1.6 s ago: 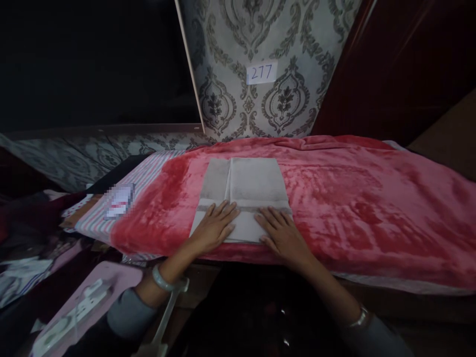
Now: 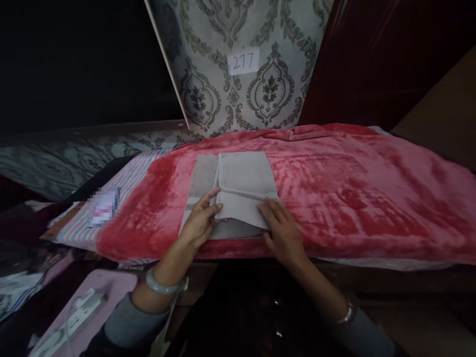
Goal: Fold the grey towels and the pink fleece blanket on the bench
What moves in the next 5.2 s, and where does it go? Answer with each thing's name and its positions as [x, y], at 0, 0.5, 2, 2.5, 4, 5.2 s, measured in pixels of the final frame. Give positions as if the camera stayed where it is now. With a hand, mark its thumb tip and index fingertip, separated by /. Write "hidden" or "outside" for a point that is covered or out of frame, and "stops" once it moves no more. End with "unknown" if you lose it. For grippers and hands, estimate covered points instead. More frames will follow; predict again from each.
left hand: [225, 206]/[220, 188] [191, 231]/[191, 220] [187, 243]/[187, 223] [179, 239]/[185, 220] [175, 240]/[185, 214] [197, 165]/[196, 174]
right hand: [270, 230]/[258, 205] [288, 234]/[272, 207] [285, 226]/[274, 207] [285, 228]/[274, 207] [290, 232]/[272, 205] [261, 163]/[263, 172]

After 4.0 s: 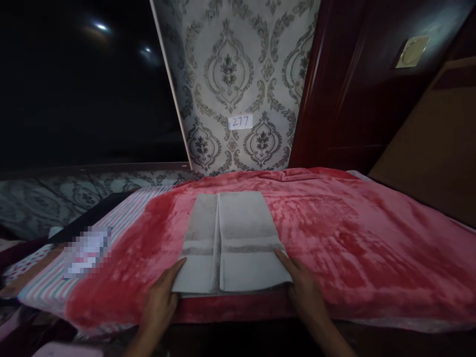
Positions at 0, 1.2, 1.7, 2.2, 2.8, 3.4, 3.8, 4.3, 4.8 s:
grey towel with pale striped border: [231, 236] [230, 236] [233, 238] [232, 239] [232, 239] [233, 235] [234, 159] [246, 238] [246, 239]
left hand: [168, 295]/[183, 260] [199, 204]/[197, 213] [197, 204]/[197, 212] [206, 201]/[202, 193] [231, 207]/[230, 198] [226, 197]/[220, 194] [220, 125]/[210, 120] [223, 288]/[229, 282] [219, 288]/[229, 272]
right hand: [298, 285]/[276, 250] [261, 204]/[263, 212] [266, 205]/[266, 211] [252, 204]/[254, 193] [242, 207]/[240, 199] [251, 196]/[250, 192] [270, 108]/[271, 110] [303, 292]/[288, 282] [286, 288]/[276, 273]

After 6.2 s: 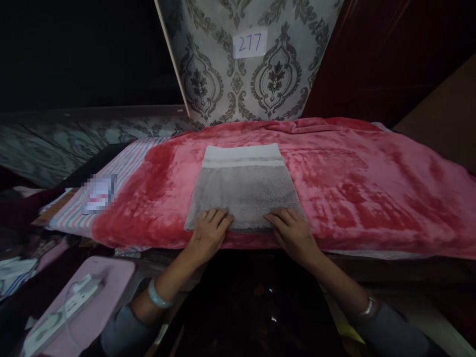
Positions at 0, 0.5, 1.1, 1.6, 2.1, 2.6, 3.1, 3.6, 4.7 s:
left hand: [222, 226]/[233, 218] [227, 224]/[239, 215] [227, 226]/[242, 215] [234, 231]/[256, 217] [246, 220]/[248, 198] [244, 198]/[247, 180] [258, 177]/[264, 167] [246, 154]/[244, 147] [206, 154]/[206, 161]
right hand: [276, 223]/[263, 218] [301, 201]/[297, 196] [293, 200]/[293, 185] [290, 196]/[289, 179] [259, 215]/[254, 195] [249, 201]/[248, 181] [251, 208]/[241, 192] [251, 208]/[242, 192] [285, 156]/[277, 162]

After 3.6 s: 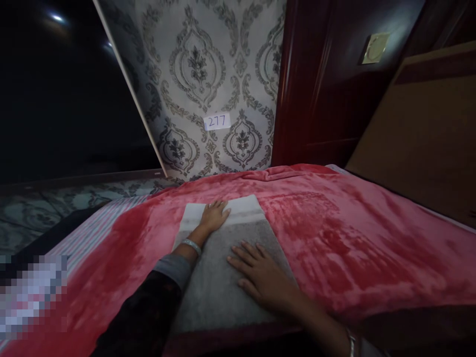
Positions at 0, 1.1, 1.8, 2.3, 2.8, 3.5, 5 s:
left hand: [228, 209]/[226, 202] [186, 216]/[187, 222] [185, 218]/[183, 224] [183, 217]/[182, 216] [209, 226]/[204, 214] [222, 217]/[223, 208] [217, 291]/[213, 260]
right hand: [239, 284]/[226, 261] [266, 209]/[260, 214] [260, 209]/[262, 211] [262, 208]/[262, 205] [244, 221]/[246, 208] [230, 213]/[226, 205] [262, 274]/[256, 249]

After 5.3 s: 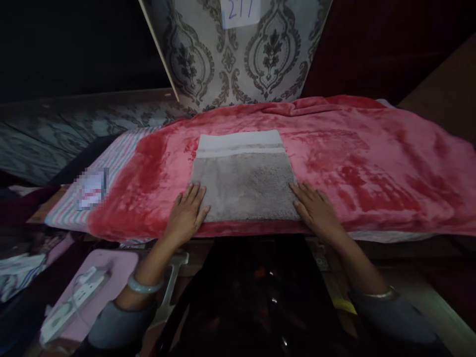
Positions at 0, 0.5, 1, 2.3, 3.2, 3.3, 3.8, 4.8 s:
left hand: [208, 206]/[204, 188] [225, 225]/[231, 200] [231, 219]/[246, 205] [225, 201]/[227, 187] [223, 183]/[220, 171] [232, 172]/[234, 162] [254, 163]/[260, 152] [275, 154]/[282, 147]
right hand: [294, 201]/[288, 185] [270, 221]/[257, 197] [271, 218]/[256, 203] [258, 182]/[250, 169] [246, 202]/[238, 186] [249, 197]/[240, 183] [253, 225]/[243, 200] [272, 232]/[262, 202]

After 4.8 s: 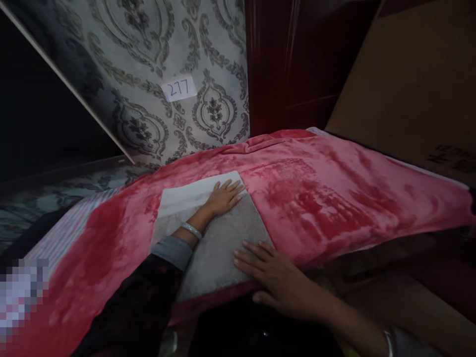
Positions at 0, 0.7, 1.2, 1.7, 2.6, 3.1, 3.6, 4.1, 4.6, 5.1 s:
left hand: [240, 198]/[245, 188] [250, 223]/[251, 203] [271, 266]/[274, 232] [230, 242]/[234, 218] [203, 265]/[210, 237] [193, 275]/[189, 244] [169, 257]/[169, 236] [185, 250]/[182, 228] [186, 243]/[184, 225] unknown
right hand: [251, 302]/[232, 264] [250, 173]/[237, 169] [239, 182]/[234, 185] [218, 186]/[212, 186] [198, 201]/[191, 197] [191, 216]/[184, 209] [190, 219]/[183, 209] [205, 247]/[195, 232] [247, 298]/[227, 277] [243, 254]/[233, 234]

